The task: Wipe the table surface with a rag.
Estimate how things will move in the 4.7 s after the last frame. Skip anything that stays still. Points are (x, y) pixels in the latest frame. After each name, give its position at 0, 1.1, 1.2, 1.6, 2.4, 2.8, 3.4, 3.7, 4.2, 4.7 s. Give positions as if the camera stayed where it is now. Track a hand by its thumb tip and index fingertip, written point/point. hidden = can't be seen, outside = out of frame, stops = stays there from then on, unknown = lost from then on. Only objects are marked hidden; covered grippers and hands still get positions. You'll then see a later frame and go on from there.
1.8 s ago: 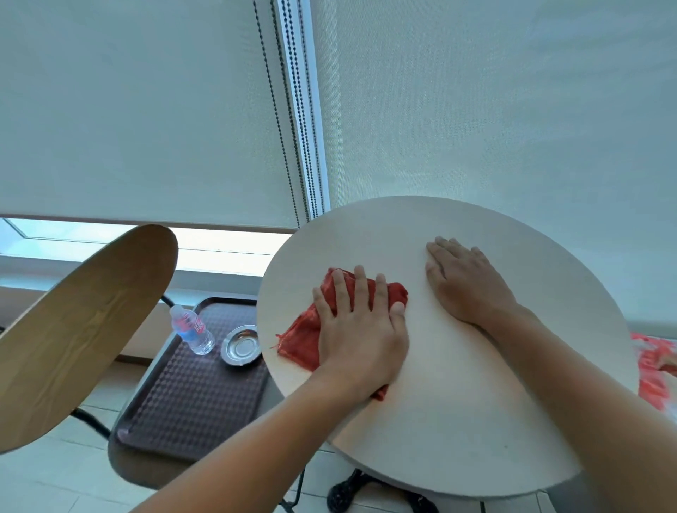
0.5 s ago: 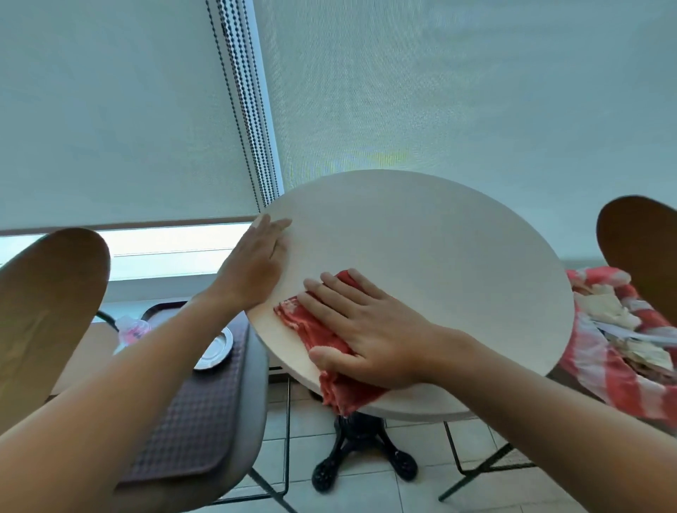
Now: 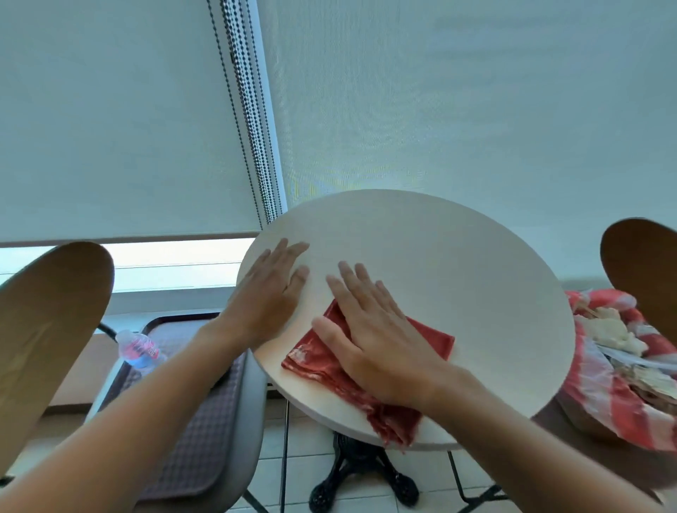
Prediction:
red cloth rag: (368, 368) (387, 303) (373, 298) (388, 370) (470, 377) (474, 342) (465, 312) (444, 299) (468, 353) (505, 297)
left hand: (303, 266)/(307, 243) (309, 272)/(312, 246) (306, 272)/(310, 249) (312, 270)/(316, 256) (538, 404)/(537, 342) (538, 323)/(510, 281) (418, 269)/(409, 247) (325, 306)/(323, 281) (347, 315)/(337, 283) (341, 311)/(330, 282)
right hand: (316, 322)/(324, 270) (332, 287)/(346, 244) (317, 287)/(329, 246) (336, 381)/(320, 319) (494, 301)/(484, 272) (522, 284)/(499, 261) (460, 275)/(465, 251) (393, 300)/(427, 258) (439, 379)/(415, 324) (479, 297)/(474, 259)

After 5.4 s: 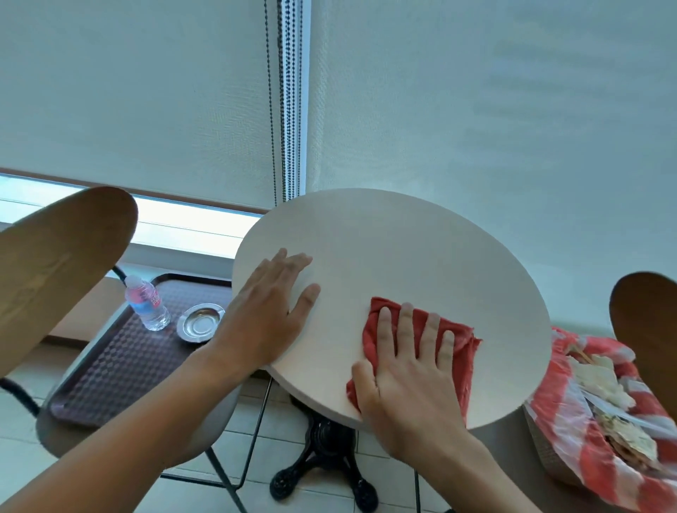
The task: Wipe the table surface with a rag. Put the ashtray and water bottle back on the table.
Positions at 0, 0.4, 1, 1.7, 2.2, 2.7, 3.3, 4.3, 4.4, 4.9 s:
red cloth rag: (416, 358) (362, 304) (291, 306) (348, 375) (353, 385) (240, 477) (133, 488) (167, 388) (166, 388) (163, 393)
left hand: (313, 285)/(309, 255) (257, 257)/(259, 238) (242, 274)/(256, 249) (329, 444)/(362, 328) (307, 416)/(344, 372) (209, 512)/(242, 432) (93, 485)/(129, 442) (138, 416)/(149, 380) (137, 412)/(149, 380) (132, 402)/(137, 372)
right hand: (369, 355)/(391, 301) (309, 295)/(340, 260) (275, 335)/(238, 299) (336, 442)/(375, 334) (361, 472)/(351, 399) outside/(226, 456) (153, 493)/(146, 478) (164, 416)/(173, 384) (152, 416)/(171, 384) (167, 412)/(179, 377)

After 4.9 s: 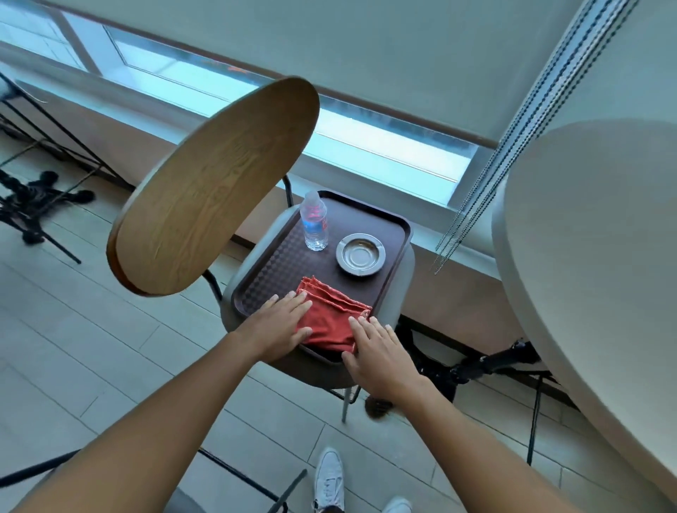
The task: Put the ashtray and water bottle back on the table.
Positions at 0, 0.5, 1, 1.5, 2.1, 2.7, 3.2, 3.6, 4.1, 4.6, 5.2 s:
plastic water bottle with pink and blue label: (314, 222) (314, 222) (314, 222) (314, 222) (315, 222) (312, 214) (334, 202) (409, 188) (618, 142) outside outside
left hand: (312, 326)/(312, 295) (336, 327)/(318, 294) (324, 272)/(293, 242) (320, 213)/(298, 196) (322, 210)/(311, 200) (323, 202)/(309, 190) (356, 190)/(330, 177) (486, 175)/(412, 141) outside/(674, 52) outside outside
right hand: (344, 348)/(352, 313) (355, 344)/(371, 304) (321, 297)/(355, 254) (304, 246)/(331, 231) (302, 236)/(316, 232) (302, 232)/(314, 222) (318, 236)/(336, 218) (382, 247)/(403, 213) (581, 227)/(589, 175) (674, 189)/outside outside

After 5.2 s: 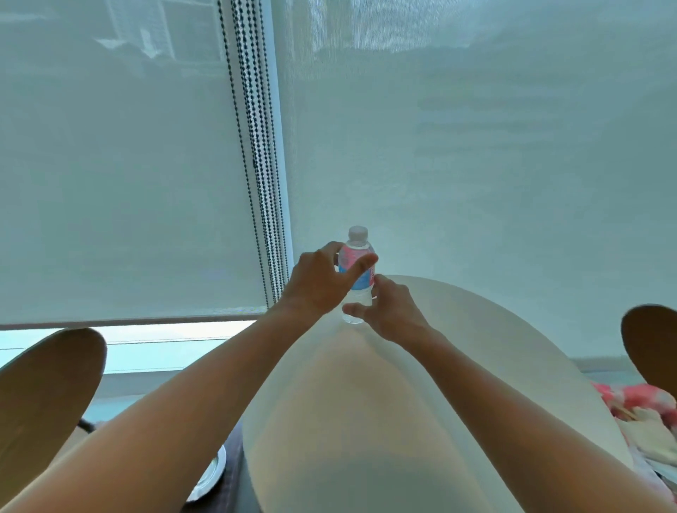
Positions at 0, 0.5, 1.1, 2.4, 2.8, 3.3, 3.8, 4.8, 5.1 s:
round metal ashtray: (207, 472) (207, 472) (207, 472) (207, 472) (207, 472) (207, 472) (207, 472) (197, 470) (188, 460)
left hand: (378, 255)/(350, 250) (387, 246)/(359, 241) (388, 261)/(348, 251) (208, 418)/(183, 382) (130, 491)/(95, 449) (85, 476)/(65, 453) (138, 465)/(130, 454) (166, 490)/(165, 479) (156, 478)/(155, 467)
right hand: (344, 306)/(356, 286) (355, 294)/(364, 278) (362, 306)/(372, 290) (252, 406)/(278, 345) (167, 464)/(194, 390) (97, 486)/(132, 423) (185, 468)/(193, 439) (211, 473)/(215, 455) (206, 462)/(206, 452)

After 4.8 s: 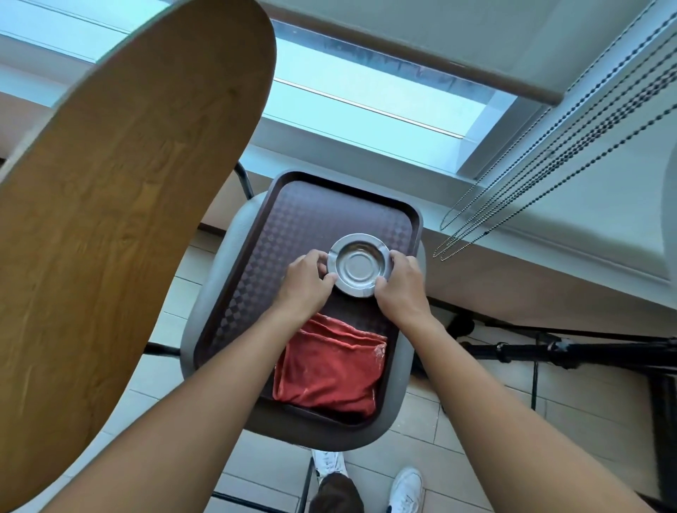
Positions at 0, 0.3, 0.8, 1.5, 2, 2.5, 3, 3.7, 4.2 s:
round metal ashtray: (359, 264) (360, 255) (369, 196) outside outside outside outside outside outside
left hand: (334, 275)/(330, 262) (332, 263)/(328, 250) (321, 202)/(309, 173) outside outside outside outside outside outside
right hand: (383, 278)/(384, 260) (390, 269)/(385, 256) (428, 210)/(425, 197) outside outside outside outside outside outside

